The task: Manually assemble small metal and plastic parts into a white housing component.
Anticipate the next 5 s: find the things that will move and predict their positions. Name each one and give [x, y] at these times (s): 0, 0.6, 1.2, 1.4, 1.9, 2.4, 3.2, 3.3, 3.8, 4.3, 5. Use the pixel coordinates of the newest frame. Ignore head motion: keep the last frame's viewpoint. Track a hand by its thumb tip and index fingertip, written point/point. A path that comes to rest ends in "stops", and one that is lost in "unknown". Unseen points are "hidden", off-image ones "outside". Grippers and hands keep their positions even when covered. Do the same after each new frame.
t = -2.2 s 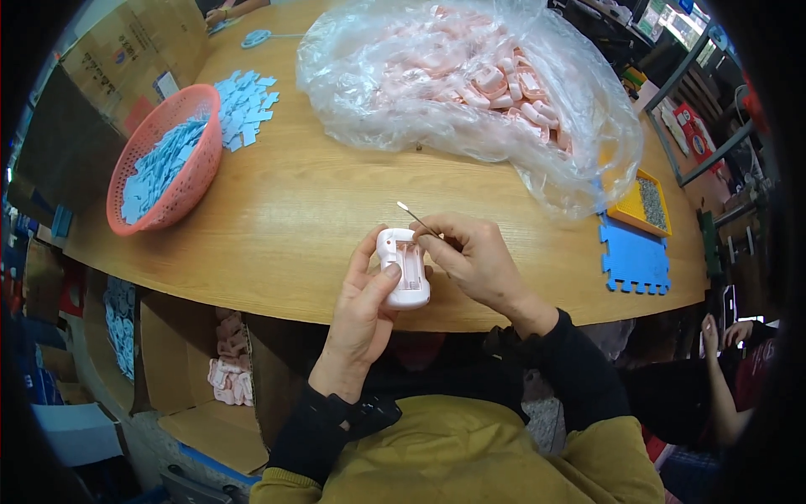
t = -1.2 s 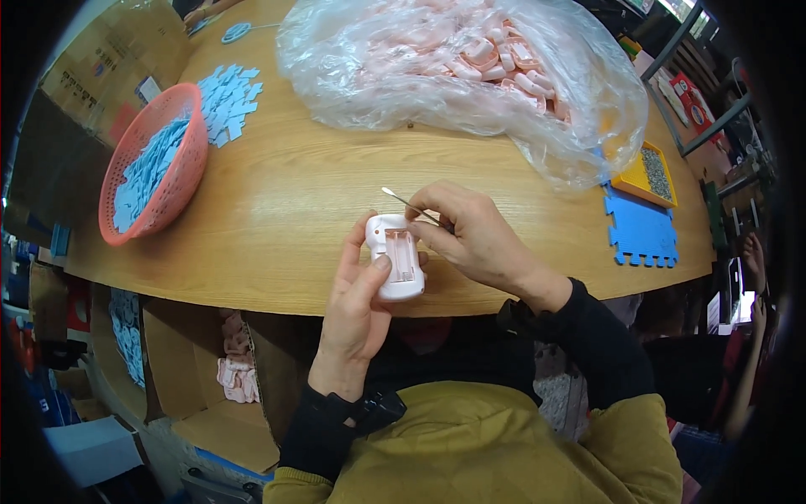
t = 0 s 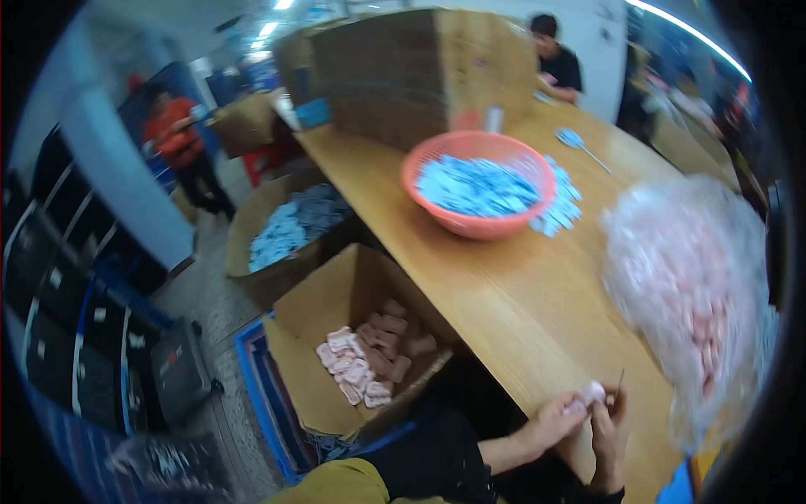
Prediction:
pale pink plastic housing: [588, 397] [562, 394] [638, 407] stops
small blue-handled screwdriver: [618, 388] [601, 378] [656, 382] [655, 365] [634, 357] [611, 348] [599, 369] stops
left hand: [583, 410]/[590, 401] [563, 408]/[579, 393] [555, 400]/[566, 381] [564, 402]/[576, 386] [577, 408]/[587, 393] [362, 369]/[365, 350] [147, 381]/[129, 371] [133, 376]/[120, 365] [138, 359]/[134, 347] [163, 362]/[158, 360] [299, 375]/[302, 338]
right hand: [594, 402]/[596, 390] [577, 396]/[579, 382] [653, 392]/[652, 387] [658, 372]/[657, 365] [654, 333]/[656, 333] [627, 356]/[621, 349] [482, 468]/[479, 454] [478, 471]/[478, 455] [499, 478]/[500, 462] [487, 481]/[487, 467] [490, 464]/[485, 442]

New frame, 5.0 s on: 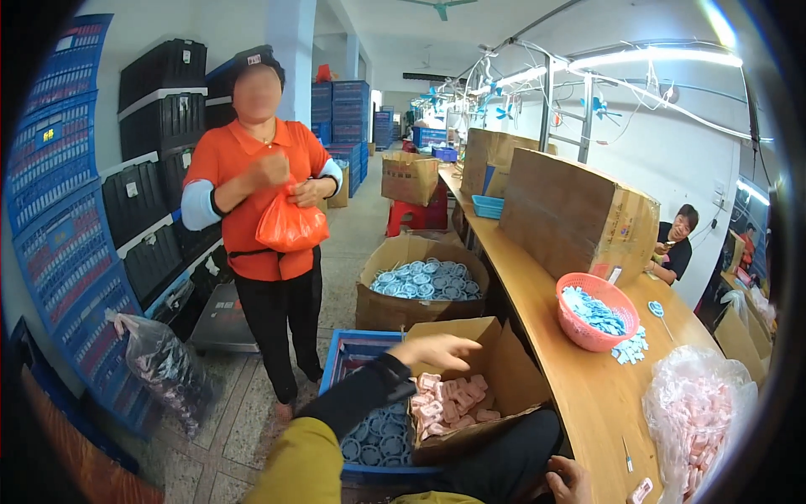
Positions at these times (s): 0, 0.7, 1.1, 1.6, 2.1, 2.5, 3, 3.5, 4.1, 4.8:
left hand: [460, 366]/[473, 346] [507, 453]/[514, 424] [534, 410]/[544, 384] [626, 411]/[653, 389] [624, 497]/[643, 491] unknown
right hand: [550, 475]/[555, 457] [562, 475]/[558, 465] [669, 465]/[690, 430] unknown

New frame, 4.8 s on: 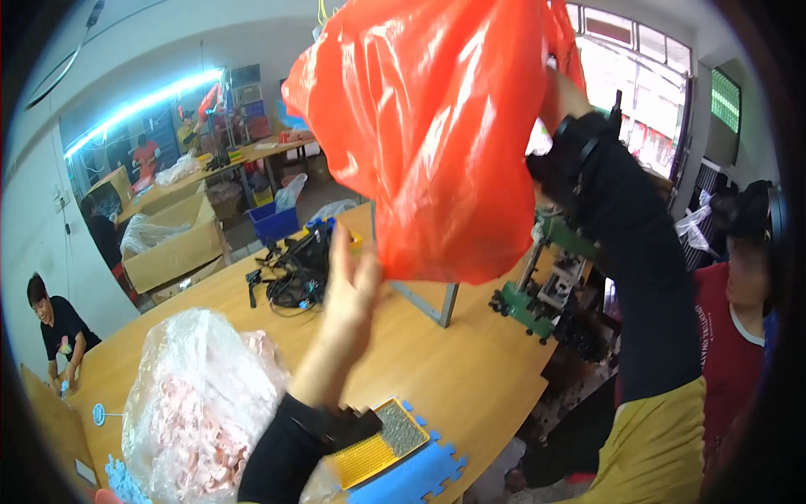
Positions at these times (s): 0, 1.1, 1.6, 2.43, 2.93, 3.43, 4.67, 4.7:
large red plastic bag: hidden [438, 104] [463, 80] [463, 83] [433, 107] hidden hidden hidden
black oblong plastic shell: hidden hidden hidden hidden hidden [410, 386] outside outside
left hand: [376, 247]/[343, 231] [315, 178]/[327, 176] [381, 85]/[379, 87] [355, 97]/[366, 94] [298, 160]/[313, 149] [340, 396]/[341, 381] unknown

